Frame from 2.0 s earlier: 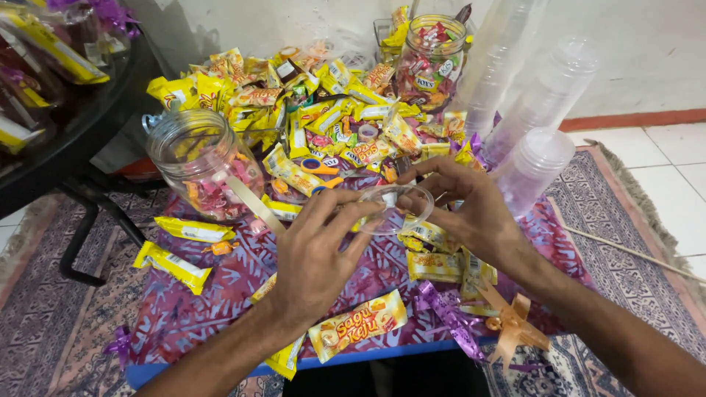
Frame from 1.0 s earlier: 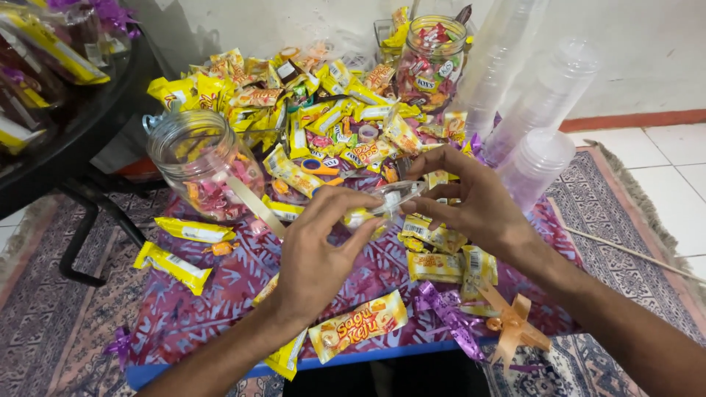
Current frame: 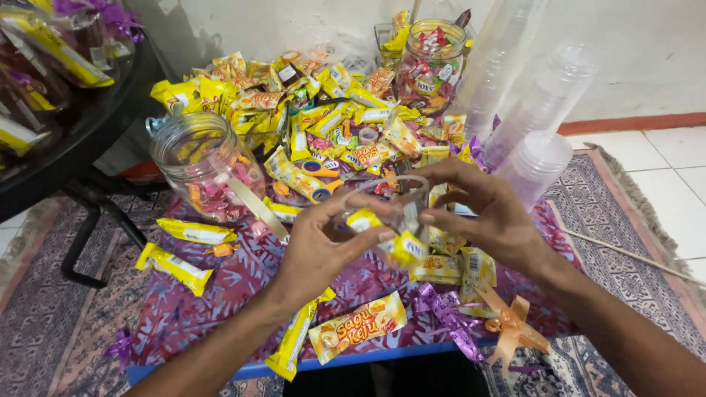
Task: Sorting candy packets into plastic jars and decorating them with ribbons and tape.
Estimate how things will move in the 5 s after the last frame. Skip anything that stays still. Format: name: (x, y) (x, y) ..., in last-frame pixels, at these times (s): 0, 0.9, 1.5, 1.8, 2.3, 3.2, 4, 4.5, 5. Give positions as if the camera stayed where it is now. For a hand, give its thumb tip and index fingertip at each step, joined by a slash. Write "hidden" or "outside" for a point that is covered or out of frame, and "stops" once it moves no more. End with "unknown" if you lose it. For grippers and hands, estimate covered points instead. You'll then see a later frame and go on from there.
roll of clear tape: (257, 208) (257, 208) (257, 208) (257, 208) (256, 208) (152, 98) (308, 117) (318, 134) (303, 133)
left hand: (390, 235)/(390, 217) (394, 242)/(396, 218) (384, 231)/(369, 174) (391, 259)/(354, 197) (301, 223)/(238, 189) (161, 36)/(134, 15) (280, 73)/(289, 61) (300, 113)/(302, 93) (337, 142)/(346, 113)
right hand: (425, 221)/(414, 182) (436, 234)/(391, 187) (409, 220)/(399, 188) (409, 220)/(399, 190) (447, 224)/(421, 135) (433, 148)/(423, 120) (376, 149)/(353, 136) (375, 156)/(374, 163) (420, 111)/(426, 100)

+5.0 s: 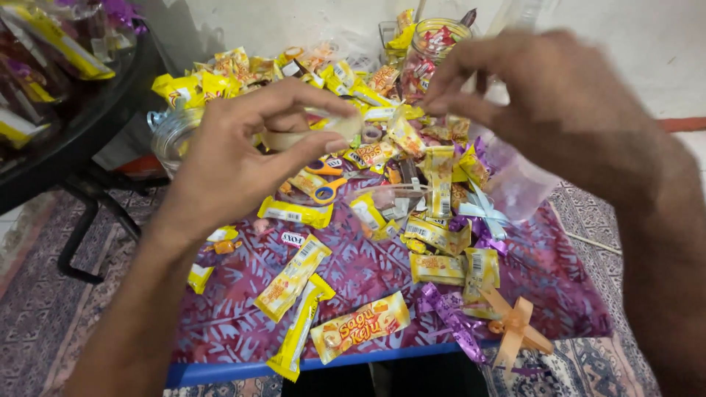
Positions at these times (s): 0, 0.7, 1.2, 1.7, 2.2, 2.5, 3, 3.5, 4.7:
roll of clear tape: (309, 132) (356, 141) (341, 157) (355, 135) (382, 111) (369, 136) (387, 114) (378, 132) (370, 140)
orange-handled scissors: (333, 179) (333, 179) (333, 179) (333, 179) (333, 179) (336, 183) (306, 149) (314, 94) (322, 99)
left hand: (344, 142)/(353, 112) (352, 86)/(348, 74) (348, 85)/(339, 93) (349, 84)/(338, 63) (327, 165)/(335, 152) (316, 186)/(331, 170) (262, 198)/(293, 132) (287, 130)/(304, 84) (291, 115)/(318, 81)
right hand: (427, 112)/(433, 100) (357, 57)/(364, 48) (335, 83)/(331, 63) (345, 57)/(346, 54) (379, 24)/(380, 22) (374, 43)/(378, 40) (386, 33)/(390, 33) (371, 53)/(379, 54) (367, 57)/(371, 59)

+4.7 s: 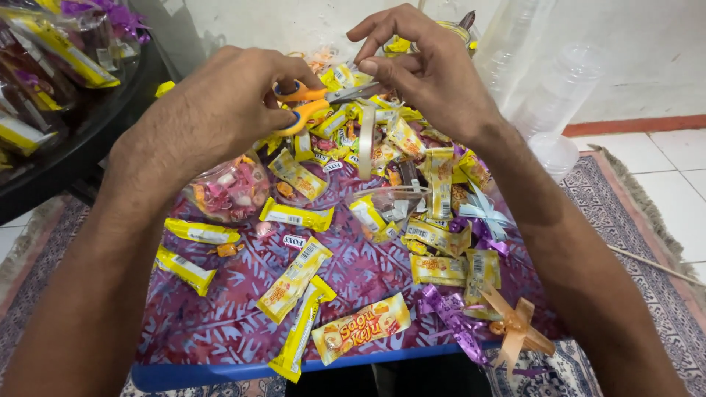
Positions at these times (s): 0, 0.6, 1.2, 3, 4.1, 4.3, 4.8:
roll of clear tape: (366, 141) (365, 140) (364, 127) (307, 187) (286, 240) (285, 242) (284, 234)
orange-handled scissors: (318, 101) (309, 96) hidden (312, 151) stops
left hand: (290, 118)/(316, 85) (289, 125)/(295, 90) (318, 172)/(322, 158) (323, 237)/(288, 185) (315, 280)/(305, 259) (311, 280)/(303, 259) (295, 283)/(265, 240)
right hand: (362, 59)/(366, 62) (366, 53)/(374, 52) (361, 71)/(375, 25) (330, 21)/(353, 19) (220, 154)/(154, 108) (223, 148)/(143, 127) (241, 101)/(186, 53)

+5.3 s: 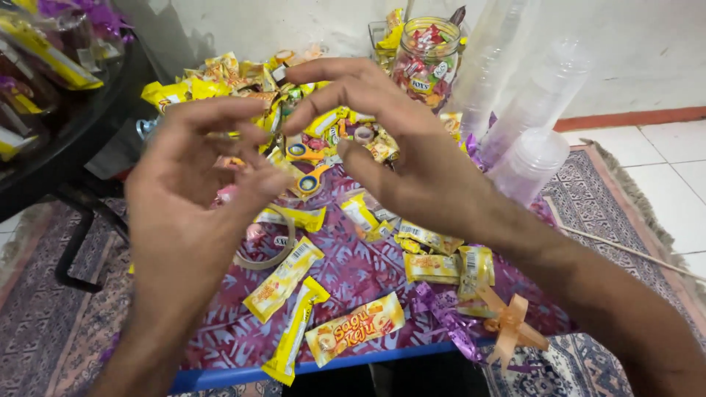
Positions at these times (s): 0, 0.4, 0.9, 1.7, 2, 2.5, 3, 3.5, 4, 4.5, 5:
clear lidded plastic cup of candy: (371, 215) (371, 215) (371, 215) (385, 198) (382, 200) (375, 200) (378, 200) (380, 203) (387, 207) stops
left hand: (295, 171)/(258, 107) (327, 151)/(319, 156) (357, 208)/(323, 166) (371, 199)/(358, 157) (353, 200)/(337, 159) (360, 194)/(344, 162) (359, 191)/(338, 163) (356, 202)/(335, 164) (343, 234)/(338, 248) (354, 204)/(349, 212) (354, 202)/(351, 209)
right hand: (352, 149)/(296, 132) (352, 142)/(320, 122) (380, 220)/(383, 118) (370, 210)/(362, 180) (368, 206)/(362, 185) (365, 194)/(359, 185) (365, 198)/(363, 187) (361, 206)/(363, 200) (362, 205)/(359, 193) (365, 205)/(373, 172) (367, 201)/(361, 181)

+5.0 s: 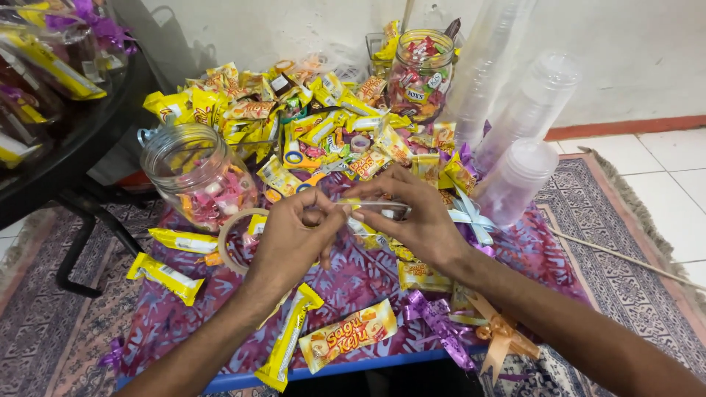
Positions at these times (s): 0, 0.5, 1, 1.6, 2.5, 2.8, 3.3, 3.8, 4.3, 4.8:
clear lidded plastic cup of candy: (374, 218) (373, 219) (375, 218) (371, 214) (375, 216) (374, 216) (372, 212) (371, 213) (370, 208) (363, 197)
left hand: (346, 213)/(343, 220) (339, 223)/(342, 225) (338, 226)/(335, 208) (338, 217)/(341, 199) (341, 219)/(348, 206) (345, 217)/(351, 201) (343, 212)/(350, 197) (341, 210)/(346, 189) (353, 230)/(355, 178) (356, 227)/(333, 154)
right hand: (358, 212)/(352, 193) (354, 213)/(345, 196) (357, 214)/(346, 201) (369, 241)/(355, 193) (384, 230)/(373, 207) (385, 230)/(371, 206) (383, 229)/(372, 193) (377, 231)/(363, 187) (372, 225)/(364, 186) (458, 164)/(449, 156)

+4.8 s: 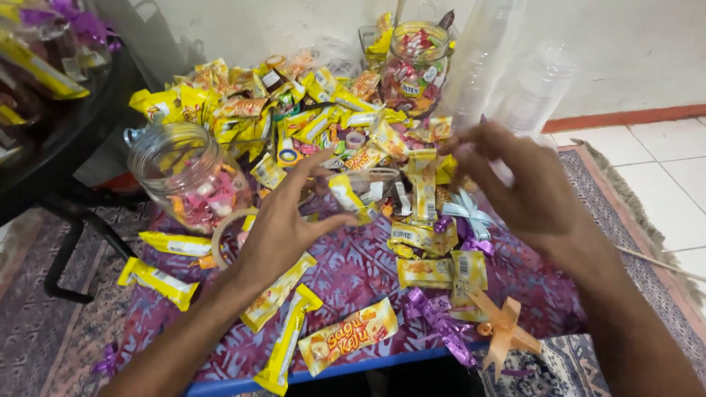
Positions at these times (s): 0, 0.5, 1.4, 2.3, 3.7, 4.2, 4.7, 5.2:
purple ribbon bow: (437, 321) (442, 326) (365, 129) (377, 124) (389, 149) (428, 254) (360, 279) (351, 281)
left hand: (356, 226)/(332, 152) (300, 186)/(270, 122) (380, 113)/(361, 115) (368, 124)/(353, 114) (376, 144)/(368, 129) (277, 182)/(271, 163) (243, 196)/(239, 184) (169, 209)/(141, 232)
right hand: (460, 161)/(450, 153) (425, 321)/(433, 313) (429, 106)/(431, 123) (403, 169)/(406, 85) (383, 150)/(381, 131) (430, 267)/(407, 259) (356, 281)/(352, 269) (340, 279)/(349, 264)

